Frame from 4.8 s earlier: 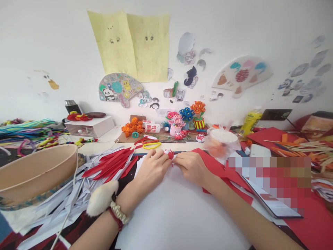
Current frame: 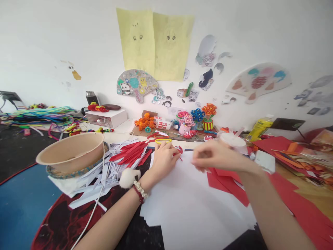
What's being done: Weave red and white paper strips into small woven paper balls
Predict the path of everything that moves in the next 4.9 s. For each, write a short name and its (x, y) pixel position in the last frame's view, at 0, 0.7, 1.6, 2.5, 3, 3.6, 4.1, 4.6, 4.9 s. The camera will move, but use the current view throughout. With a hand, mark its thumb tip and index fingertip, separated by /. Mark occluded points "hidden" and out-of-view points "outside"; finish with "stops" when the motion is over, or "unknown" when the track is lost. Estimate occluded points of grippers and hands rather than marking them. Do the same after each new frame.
red and white woven paper ball: (179, 150) (177, 150) (180, 153) (183, 156) (182, 156) (189, 153) (187, 155) stops
left hand: (180, 154)/(179, 157) (178, 151)/(175, 155) (182, 151)/(181, 155) (183, 155)/(181, 157) (183, 152)/(182, 155) (189, 156)/(184, 159) (190, 155)/(185, 157) (188, 152)/(183, 156) (187, 151)/(183, 155)
right hand: (187, 155)/(188, 158) (179, 156)/(180, 161) (177, 160)/(176, 145) (179, 161)/(176, 152) (178, 162)/(176, 155) (194, 153)/(180, 151) (189, 157)/(183, 158) (189, 162)/(182, 160) (190, 161)/(182, 159)

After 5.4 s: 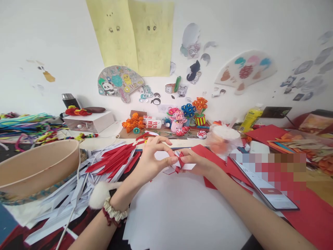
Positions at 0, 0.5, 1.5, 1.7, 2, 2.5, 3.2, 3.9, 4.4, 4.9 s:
red and white woven paper ball: (178, 160) (179, 162) (183, 158) (180, 158) (179, 158) (178, 154) (179, 163) (183, 161) (179, 157) (177, 153)
left hand: (181, 157)/(174, 160) (180, 155)/(175, 160) (171, 155)/(177, 158) (166, 157)/(176, 158) (166, 157)/(178, 160) (166, 152)/(171, 157) (178, 152)/(175, 159) (181, 156)/(178, 159) (178, 152)/(173, 151) (178, 161)/(174, 155)
right hand: (180, 161)/(177, 164) (180, 164)/(178, 165) (175, 155)/(170, 156) (176, 155)/(169, 154) (175, 154)/(167, 150) (175, 152)/(167, 141) (184, 163)/(164, 145) (186, 160)/(167, 142) (185, 159)/(170, 136) (179, 156)/(172, 138)

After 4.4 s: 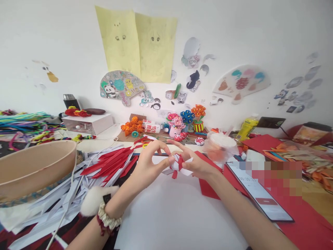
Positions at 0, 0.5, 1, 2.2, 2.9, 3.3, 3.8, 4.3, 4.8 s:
red and white woven paper ball: (176, 163) (175, 159) (174, 155) (168, 152) (168, 154) (170, 154) (170, 154) (172, 157) (171, 161)
left hand: (175, 158)/(171, 157) (175, 167)/(172, 160) (170, 161)/(177, 162) (167, 161)/(167, 163) (166, 163)/(165, 168) (165, 161)/(167, 164) (168, 160)/(167, 160) (168, 160)/(168, 164) (166, 160)/(168, 163)
right hand: (183, 165)/(168, 141) (176, 162)/(170, 143) (175, 161)/(170, 146) (172, 160)/(173, 165) (171, 163)/(173, 170) (174, 160)/(171, 165) (175, 159)/(172, 163) (175, 159)/(175, 164) (176, 160)/(175, 165)

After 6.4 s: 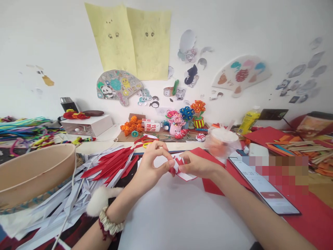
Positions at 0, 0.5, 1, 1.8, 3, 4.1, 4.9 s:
red and white woven paper ball: (176, 165) (170, 153) (165, 155) (167, 155) (171, 147) (171, 151) (171, 150)
left hand: (179, 160)/(173, 167) (168, 150)/(166, 155) (165, 152)/(165, 158) (163, 149)/(162, 154) (168, 153)/(167, 152) (164, 152)/(165, 158) (169, 155)/(169, 158)
right hand: (177, 170)/(174, 175) (185, 136)/(179, 139) (167, 159)/(171, 164) (173, 157)/(173, 165) (176, 144)/(168, 144) (173, 154)/(168, 149) (175, 151)/(168, 148)

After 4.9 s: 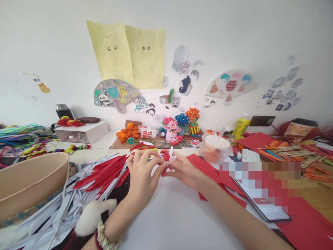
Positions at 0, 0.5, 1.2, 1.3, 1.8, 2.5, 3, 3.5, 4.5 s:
left hand: (164, 163)/(164, 166) (163, 164)/(164, 166) (163, 163)/(165, 166) (163, 163)/(165, 166) (161, 161)/(162, 166) (160, 162)/(164, 161) (162, 164)/(161, 164) (162, 161)/(161, 160) (156, 159)/(159, 161)
right hand: (170, 160)/(163, 157) (168, 158)/(166, 155) (169, 162)/(165, 160) (169, 164)/(165, 160) (170, 160)/(166, 160) (169, 163)/(163, 158) (165, 168)/(160, 153) (163, 167)/(161, 152) (164, 165)/(161, 151)

